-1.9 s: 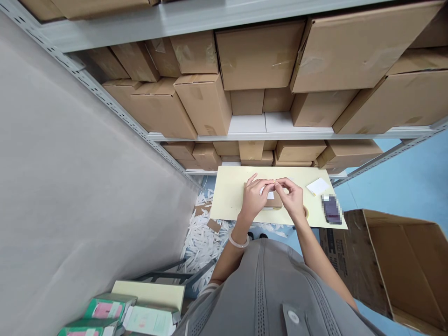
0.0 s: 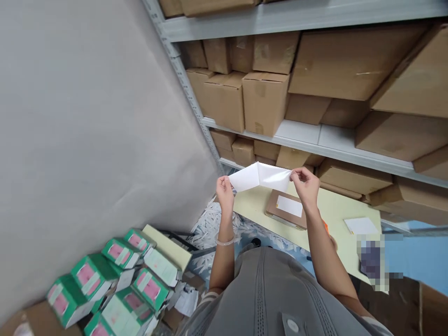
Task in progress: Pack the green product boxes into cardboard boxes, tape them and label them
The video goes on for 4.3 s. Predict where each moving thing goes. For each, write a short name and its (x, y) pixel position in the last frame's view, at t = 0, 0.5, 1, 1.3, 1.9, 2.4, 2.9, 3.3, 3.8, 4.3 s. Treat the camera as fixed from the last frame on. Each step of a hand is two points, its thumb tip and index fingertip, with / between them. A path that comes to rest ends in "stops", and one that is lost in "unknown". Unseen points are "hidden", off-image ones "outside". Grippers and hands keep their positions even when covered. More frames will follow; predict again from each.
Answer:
white adhesive label: (244, 178) (178, 207) (171, 216) (208, 190) (305, 184) (322, 190) (308, 191) (296, 200) (291, 204) (290, 203)
white label backing paper: (274, 177) (215, 182) hidden hidden hidden hidden hidden hidden hidden hidden
left hand: (227, 176)/(229, 180) (160, 220)/(165, 222) (159, 216)/(166, 218) (200, 185)/(204, 188) (299, 179)/(301, 183) (301, 184)/(295, 179) (294, 188)/(288, 188) (282, 192)/(281, 194) (279, 199)/(278, 200) (279, 199)/(277, 198)
right hand: (293, 175)/(290, 176) (231, 173)/(229, 174) (214, 186)/(207, 182) (228, 186)/(223, 182) (298, 190)/(300, 184) (339, 197)/(333, 198) (322, 194)/(322, 198) (308, 202)/(307, 207) (303, 207)/(302, 210) (302, 207)/(302, 209)

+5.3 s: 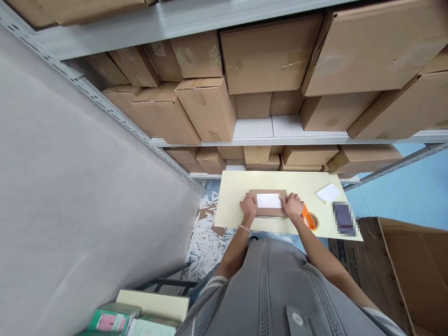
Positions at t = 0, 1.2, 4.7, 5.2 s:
white adhesive label: (269, 201) (269, 201) (424, 249) outside
small taped cardboard box: (269, 203) (269, 203) (409, 252) outside
left hand: (254, 198)/(252, 196) (266, 202)/(264, 191) (358, 229)/(359, 214) outside
right hand: (282, 197)/(288, 197) (276, 206)/(280, 195) outside outside

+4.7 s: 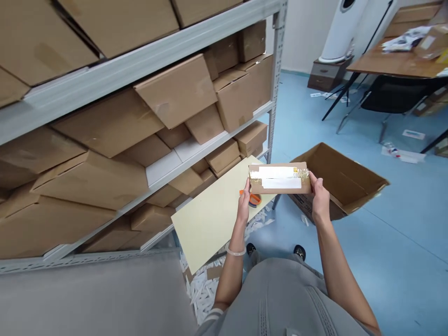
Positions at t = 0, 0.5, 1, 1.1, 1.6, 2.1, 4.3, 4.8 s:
white adhesive label: (279, 173) (362, 169) (376, 155) (366, 165) hidden hidden hidden hidden
small taped cardboard box: (279, 178) (362, 175) (374, 160) (363, 169) hidden hidden hidden hidden
left hand: (245, 188)/(248, 178) (323, 176)/(317, 167) (344, 151)/(338, 147) (339, 154)/(334, 148) (276, 211)/(273, 207) (274, 277)/(268, 269) outside unknown
right hand: (320, 182)/(309, 173) (427, 185)/(396, 175) (413, 161)/(409, 156) (398, 160)/(394, 156) (291, 187)/(283, 182) (280, 219)/(273, 217) outside outside

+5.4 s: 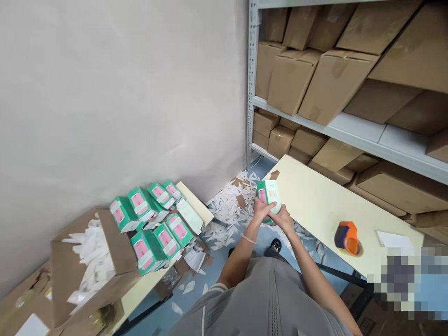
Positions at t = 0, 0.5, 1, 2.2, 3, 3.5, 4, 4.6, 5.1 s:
green product box: (268, 197) (306, 187) (310, 185) (317, 183) stops
left hand: (276, 204)/(262, 197) (309, 202)/(299, 190) (313, 197)/(305, 186) (311, 185)/(310, 181) (309, 184)/(314, 175) (310, 183)/(313, 172) (311, 184)/(312, 174) (314, 189)/(314, 177) (315, 190)/(314, 177)
right hand: (268, 210)/(275, 207) (302, 206)/(308, 199) (306, 194)/(312, 187) (311, 188)/(316, 180) (325, 187)/(316, 190) (317, 188)/(317, 179) (318, 189)/(320, 180) (318, 191)/(322, 182) (320, 190)/(323, 182)

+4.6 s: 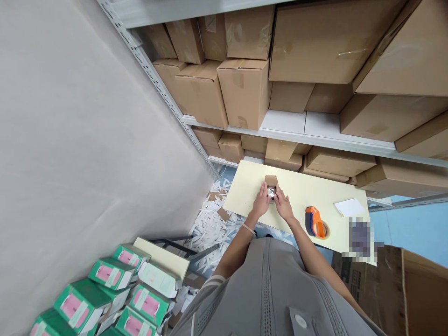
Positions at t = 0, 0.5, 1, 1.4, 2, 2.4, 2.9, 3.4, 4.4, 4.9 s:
green product box: (271, 192) (271, 192) (272, 191) (273, 192) (275, 194) (275, 197) stops
pink bottle: (271, 193) (271, 193) (271, 193) (274, 194) (275, 193) (275, 187) (272, 180) (283, 186) (294, 183) (282, 175)
left hand: (270, 196)/(267, 183) (272, 196)/(267, 183) (270, 194)/(272, 183) (273, 194)/(273, 188) (278, 197)/(273, 191) (274, 186)/(264, 178) (244, 174)/(247, 170) unknown
right hand: (275, 196)/(276, 185) (276, 195)/(277, 184) (275, 194)/(276, 184) (272, 200)/(274, 184) (278, 202)/(278, 186) (276, 199)/(278, 188) (303, 188)/(297, 176) (301, 191)/(298, 185) (282, 197)/(278, 207) (283, 194)/(281, 190)

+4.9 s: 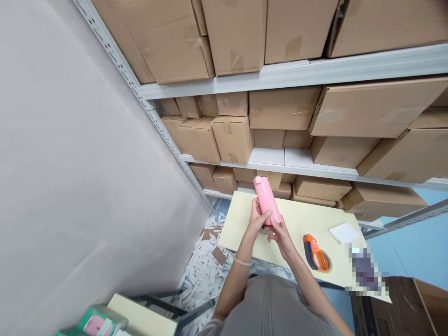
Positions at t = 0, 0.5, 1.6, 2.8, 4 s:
pink bottle: (267, 201) (272, 190) (274, 189) (263, 197) (273, 198)
left hand: (271, 210)/(262, 198) (267, 199)/(274, 193) (263, 196)/(267, 192) (254, 192)/(268, 193) (275, 211)/(270, 193)
right hand: (272, 220)/(271, 216) (283, 203)/(272, 210) (289, 204)/(278, 205) (272, 212)/(279, 193) (282, 208)/(273, 218)

